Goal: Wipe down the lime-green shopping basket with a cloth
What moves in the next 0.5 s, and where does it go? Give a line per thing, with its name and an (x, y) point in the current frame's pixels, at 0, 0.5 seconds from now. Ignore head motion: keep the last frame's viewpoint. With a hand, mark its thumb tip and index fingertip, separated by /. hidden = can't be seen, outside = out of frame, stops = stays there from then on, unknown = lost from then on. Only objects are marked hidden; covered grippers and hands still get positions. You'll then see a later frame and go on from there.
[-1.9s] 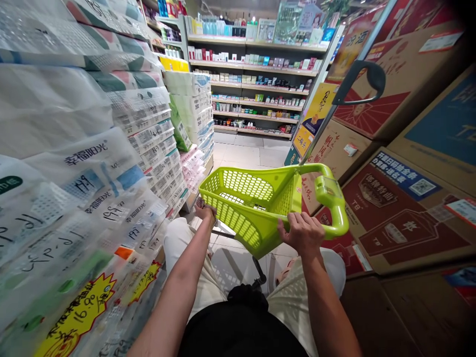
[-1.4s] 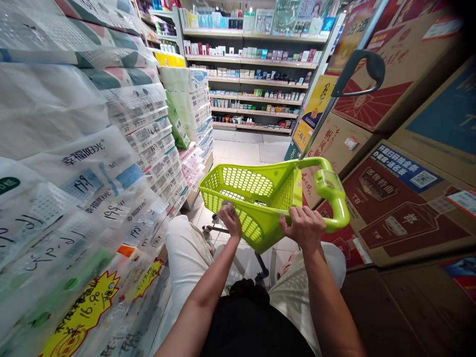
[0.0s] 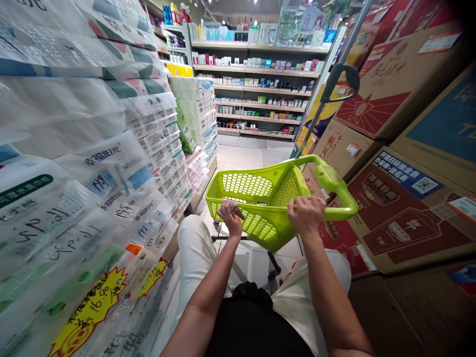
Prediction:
right hand: (291, 200)/(292, 205) (253, 199)/(256, 204)

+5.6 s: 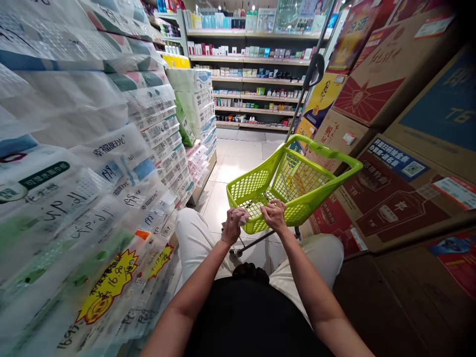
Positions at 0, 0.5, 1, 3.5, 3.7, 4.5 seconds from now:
small pinkish-grey cloth: (241, 216) (230, 202) (225, 194) (243, 225) (242, 228) (228, 198)
left hand: (240, 219)/(244, 212) (230, 207)/(236, 200) (222, 203)/(230, 191) (249, 230)/(243, 221) (252, 237)/(249, 225) (229, 205)/(237, 196)

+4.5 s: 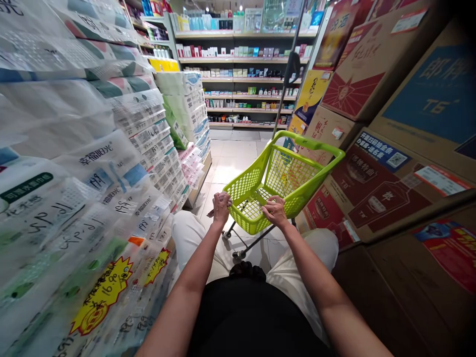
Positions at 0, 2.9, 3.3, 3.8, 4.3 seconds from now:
lime-green wheeled shopping basket: (272, 188) (259, 188) stops
small pinkish-grey cloth: (222, 200) hidden (235, 211) (241, 212) (244, 218)
right hand: (262, 207)/(266, 216) (266, 222)/(267, 228) (265, 222)/(265, 228) (268, 224)/(267, 231) (270, 224)/(269, 231)

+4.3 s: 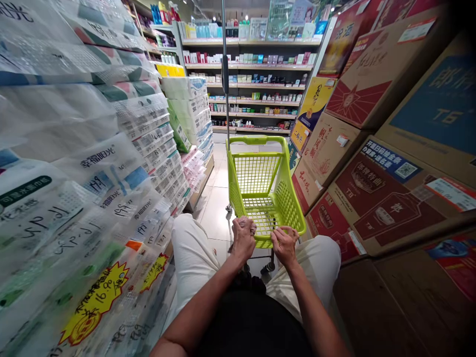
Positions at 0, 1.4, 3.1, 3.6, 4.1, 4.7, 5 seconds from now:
small pinkish-grey cloth: (246, 225) (240, 211) hidden (238, 226) (247, 224) (249, 234) (250, 230)
left hand: (249, 233)/(254, 223) (244, 212)/(240, 206) unknown
right hand: (272, 233)/(271, 240) (283, 240)/(282, 247) (286, 238)/(285, 247) (285, 238)/(285, 247) (285, 238)/(284, 246) (286, 238)/(285, 247) (289, 238)/(290, 247)

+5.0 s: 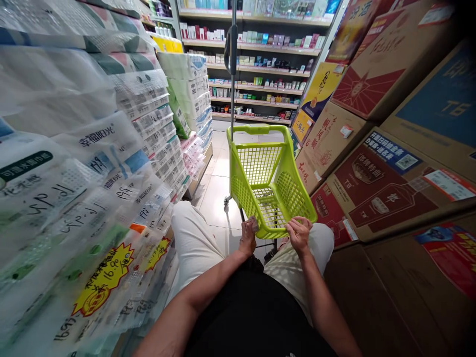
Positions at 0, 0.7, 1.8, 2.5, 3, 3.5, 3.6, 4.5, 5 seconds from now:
lime-green wheeled shopping basket: (267, 185) (266, 184) (257, 180) (251, 175) (251, 176) (250, 176) (249, 177) (252, 180) (257, 177)
small pinkish-grey cloth: (249, 216) (251, 206) (242, 189) (231, 178) (221, 168) (210, 169) (206, 164) (224, 180) (250, 204)
right hand: (287, 224)/(286, 231) (272, 226)/(268, 232) (264, 216)/(265, 221) (256, 205)/(259, 206) (253, 206)/(257, 205) (254, 208)/(258, 206) (254, 209)/(257, 207) (263, 202)/(262, 210) (271, 197)/(263, 210)

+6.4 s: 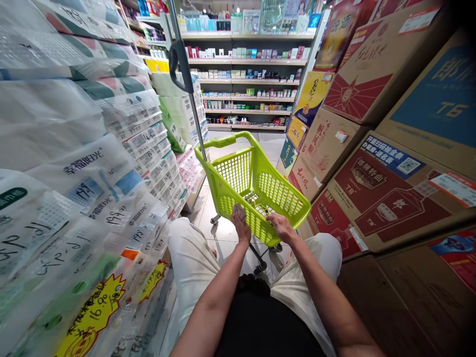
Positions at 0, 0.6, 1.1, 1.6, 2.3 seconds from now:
small pinkish-grey cloth: (239, 211) (230, 207) (227, 204) (224, 198) (212, 179)
left hand: (242, 220)/(237, 206) (235, 215)/(227, 201) (231, 211)/(224, 198) (229, 207)/(223, 191) (217, 189)/(211, 179)
right hand: (270, 215)/(263, 223) (270, 220)/(266, 228) (259, 215)/(261, 211) (247, 220)/(250, 209) (248, 221)/(250, 209)

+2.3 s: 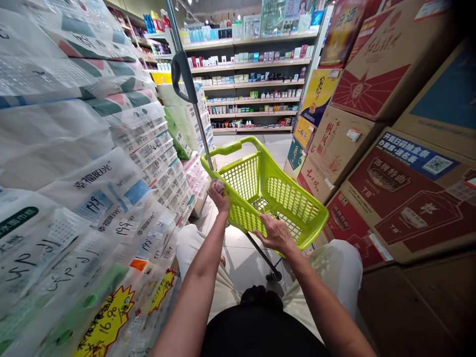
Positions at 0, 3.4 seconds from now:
right hand: (256, 230)/(259, 217) (266, 227)/(265, 217)

